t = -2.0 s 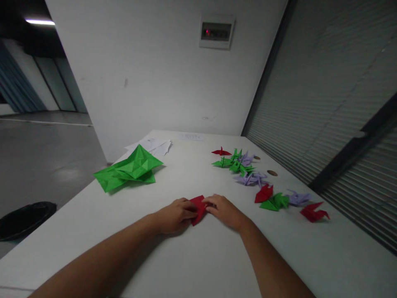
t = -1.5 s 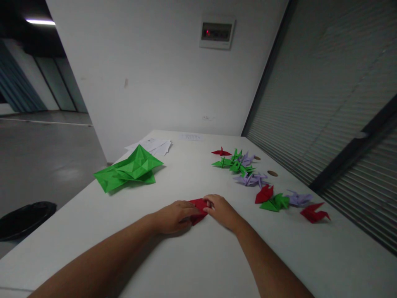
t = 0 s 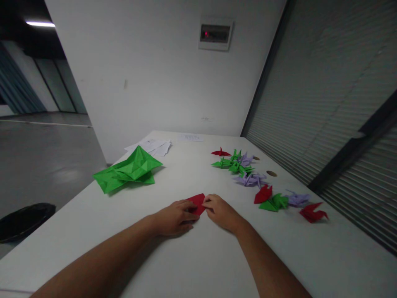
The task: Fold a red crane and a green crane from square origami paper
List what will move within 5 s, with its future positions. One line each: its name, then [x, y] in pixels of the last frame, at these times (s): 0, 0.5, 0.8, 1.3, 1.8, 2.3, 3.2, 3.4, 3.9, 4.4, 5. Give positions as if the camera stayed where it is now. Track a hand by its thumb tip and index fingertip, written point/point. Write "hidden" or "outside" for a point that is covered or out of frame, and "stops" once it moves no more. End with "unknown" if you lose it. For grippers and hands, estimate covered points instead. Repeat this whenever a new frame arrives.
left hand: [192, 228]/[200, 219] [190, 225]/[198, 217] [190, 221]/[197, 215] [190, 220]/[198, 216] [189, 217]/[198, 212] [187, 216]/[197, 217] [188, 230]/[197, 222] [188, 233]/[198, 225] [190, 232]/[202, 221] [189, 232]/[199, 225] [187, 234]/[198, 226]
right hand: [209, 210]/[201, 212] [206, 211]/[197, 208] [206, 211]/[196, 208] [206, 211]/[197, 209] [205, 212]/[198, 211] [204, 212]/[195, 211] [206, 214]/[195, 214] [206, 214]/[193, 213] [209, 212]/[196, 208] [210, 207]/[200, 201] [207, 213]/[195, 212]

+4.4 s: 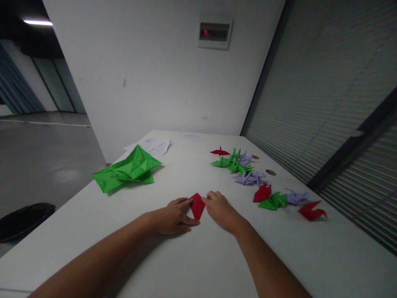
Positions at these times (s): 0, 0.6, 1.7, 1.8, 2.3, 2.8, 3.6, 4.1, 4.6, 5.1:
left hand: [188, 231]/[198, 224] [186, 233]/[197, 225] [186, 235]/[197, 227] [186, 235]/[198, 227] [190, 232]/[200, 216] [190, 219]/[195, 210] [185, 212]/[188, 212] [188, 219]/[189, 202] [185, 214]/[188, 207] [186, 216]/[189, 205]
right hand: [209, 206]/[199, 200] [206, 212]/[194, 211] [203, 205]/[199, 201] [203, 203]/[202, 206] [204, 212]/[199, 208] [199, 214]/[196, 206] [200, 215]/[195, 203] [199, 219]/[194, 205] [199, 215]/[196, 209] [201, 211]/[198, 210]

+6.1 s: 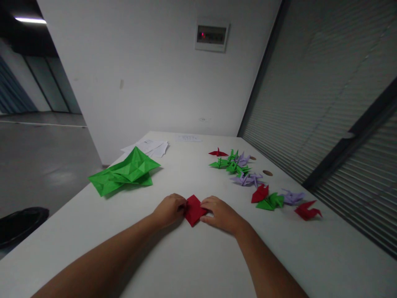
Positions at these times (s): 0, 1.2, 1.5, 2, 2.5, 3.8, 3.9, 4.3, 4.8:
left hand: [182, 210]/[188, 210] [183, 207]/[188, 198] [184, 206]/[188, 197] [184, 206]/[188, 199] [186, 207]/[188, 202] [186, 211]/[190, 204] stops
right hand: [201, 220]/[198, 211] [202, 209]/[197, 195] [200, 209]/[197, 194] [200, 208]/[196, 196] [204, 207]/[201, 203] [205, 221]/[205, 221] [204, 221]/[205, 220] [201, 219]/[204, 217] [201, 218]/[206, 219]

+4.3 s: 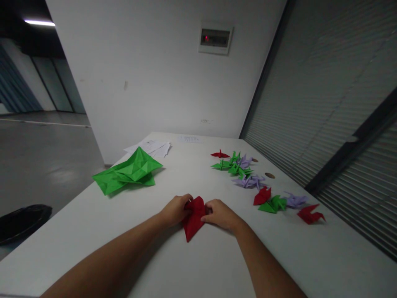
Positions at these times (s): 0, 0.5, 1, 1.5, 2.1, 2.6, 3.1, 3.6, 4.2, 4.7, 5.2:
left hand: [188, 211]/[193, 206] [189, 211]/[193, 206] [188, 211]/[193, 206] [188, 212]/[192, 208] [188, 211]/[190, 211] [188, 211]/[191, 211] [188, 211]/[193, 209] [188, 211]/[192, 209] [189, 211]/[191, 211] [189, 212]/[193, 209] [181, 214]/[190, 205]
right hand: [203, 220]/[206, 218] [203, 219]/[208, 220] [200, 218]/[202, 219] [197, 223]/[200, 215] [200, 203]/[199, 205] [199, 202]/[199, 205] [201, 210]/[202, 212] [201, 214]/[204, 215] [197, 228]/[203, 214] [204, 213]/[202, 215] [203, 213]/[201, 213]

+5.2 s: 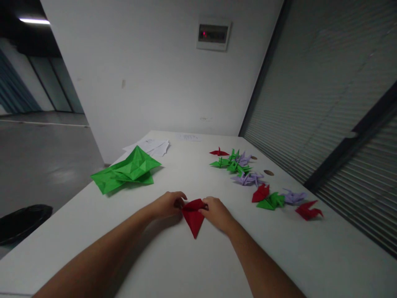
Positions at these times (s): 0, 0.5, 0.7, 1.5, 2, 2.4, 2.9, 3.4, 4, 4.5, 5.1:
red origami paper: [194, 216] [196, 214] [196, 212] [196, 208] [194, 207] [193, 209] [190, 213] [189, 218] [191, 217] [191, 221] [195, 215]
left hand: [179, 211]/[188, 203] [183, 209]/[187, 207] [186, 208]/[187, 207] [190, 207]/[186, 203] [191, 205]/[188, 201] [192, 204]/[188, 196] [192, 200]/[189, 202] [193, 205]/[190, 208] [194, 209]/[189, 206] [196, 219]/[194, 210] [195, 222]/[193, 207]
right hand: [201, 210]/[199, 211] [200, 209]/[201, 212] [199, 206]/[202, 210] [198, 201]/[199, 203] [197, 201]/[199, 203] [196, 202]/[199, 205] [193, 207]/[190, 203] [200, 198]/[202, 204] [201, 196]/[203, 200] [199, 197]/[202, 201] [203, 193]/[206, 198]

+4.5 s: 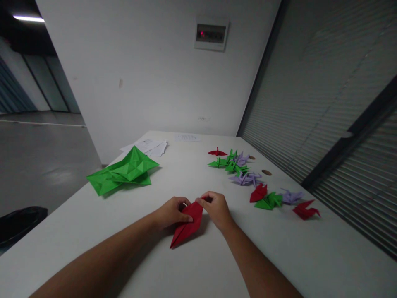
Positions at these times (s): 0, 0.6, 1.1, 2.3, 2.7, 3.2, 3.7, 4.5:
red origami paper: [189, 223] [192, 216] [198, 209] [192, 193] [189, 198] [189, 202] [195, 198] [189, 197]
left hand: [193, 220]/[191, 211] [192, 223]/[191, 208] [190, 224]/[190, 209] [193, 209]/[191, 202] [188, 197]/[189, 201] [189, 199]/[185, 202] [191, 203]/[191, 199] [188, 199]/[188, 198]
right hand: [196, 198]/[200, 202] [200, 193]/[203, 199] [208, 187]/[210, 194] [193, 198]/[197, 207] [191, 203]/[196, 210] [192, 200]/[194, 208] [199, 200]/[202, 208] [193, 208]/[187, 208]

